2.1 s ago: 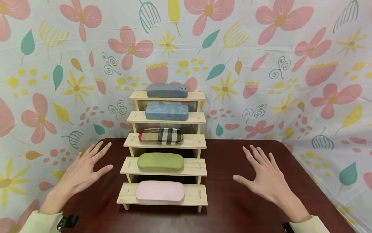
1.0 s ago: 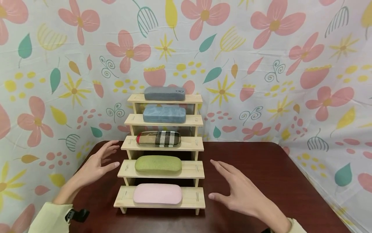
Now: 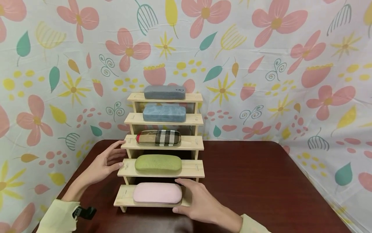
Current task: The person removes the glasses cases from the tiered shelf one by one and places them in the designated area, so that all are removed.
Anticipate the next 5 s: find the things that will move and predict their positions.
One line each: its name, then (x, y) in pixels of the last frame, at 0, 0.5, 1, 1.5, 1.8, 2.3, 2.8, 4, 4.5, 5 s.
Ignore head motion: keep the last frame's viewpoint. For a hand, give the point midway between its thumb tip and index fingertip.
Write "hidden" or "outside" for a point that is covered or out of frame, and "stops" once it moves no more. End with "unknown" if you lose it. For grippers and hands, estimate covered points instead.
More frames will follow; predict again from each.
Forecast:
pink glasses case: (158, 194) (158, 194) (158, 194) (159, 194) (159, 194) (159, 194) (160, 194) (177, 187) (191, 170) (210, 157)
right hand: (180, 193) (175, 193) (174, 194) (175, 195) (173, 195) (173, 195) (174, 196) (191, 187) (206, 170) (225, 158)

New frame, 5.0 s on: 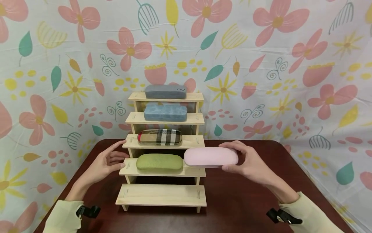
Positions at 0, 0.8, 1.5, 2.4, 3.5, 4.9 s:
pink glasses case: (211, 157) (238, 149) (238, 156) (235, 161) (234, 160) (230, 154)
right hand: (226, 157) (252, 149) (252, 155) (249, 159) (247, 159) (243, 152)

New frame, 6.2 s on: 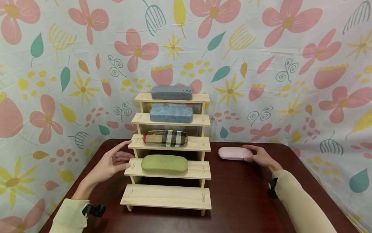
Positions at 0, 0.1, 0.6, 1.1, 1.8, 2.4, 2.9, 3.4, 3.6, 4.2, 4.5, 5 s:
right hand: (249, 153) (249, 153) (249, 153) (252, 150) (247, 146) (233, 153) (214, 166) (195, 166) (190, 166) (181, 164) stops

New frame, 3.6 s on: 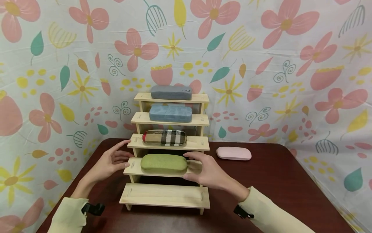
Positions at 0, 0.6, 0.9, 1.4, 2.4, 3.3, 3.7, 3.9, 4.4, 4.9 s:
green glasses case: (164, 163) (164, 163) (164, 163) (164, 163) (166, 164) (168, 166) (175, 168) (183, 167) (205, 164) (229, 158)
right hand: (189, 165) (181, 163) (179, 163) (178, 163) (180, 164) (182, 164) (189, 166) (197, 166) (221, 163) (245, 158)

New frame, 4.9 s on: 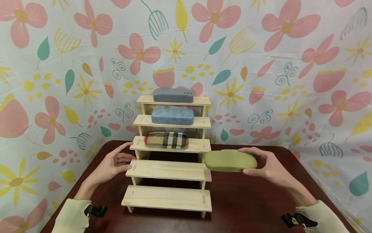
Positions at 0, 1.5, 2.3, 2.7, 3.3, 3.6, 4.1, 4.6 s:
green glasses case: (230, 161) (243, 168) stops
right hand: (247, 160) (257, 166) stops

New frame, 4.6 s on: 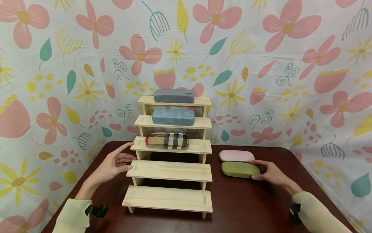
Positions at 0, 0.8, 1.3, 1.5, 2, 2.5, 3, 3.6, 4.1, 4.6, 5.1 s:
right hand: (256, 168) (257, 168) (256, 168) (256, 168) (258, 168) (261, 160) (238, 150) (209, 146) (194, 143) (184, 140) (184, 140)

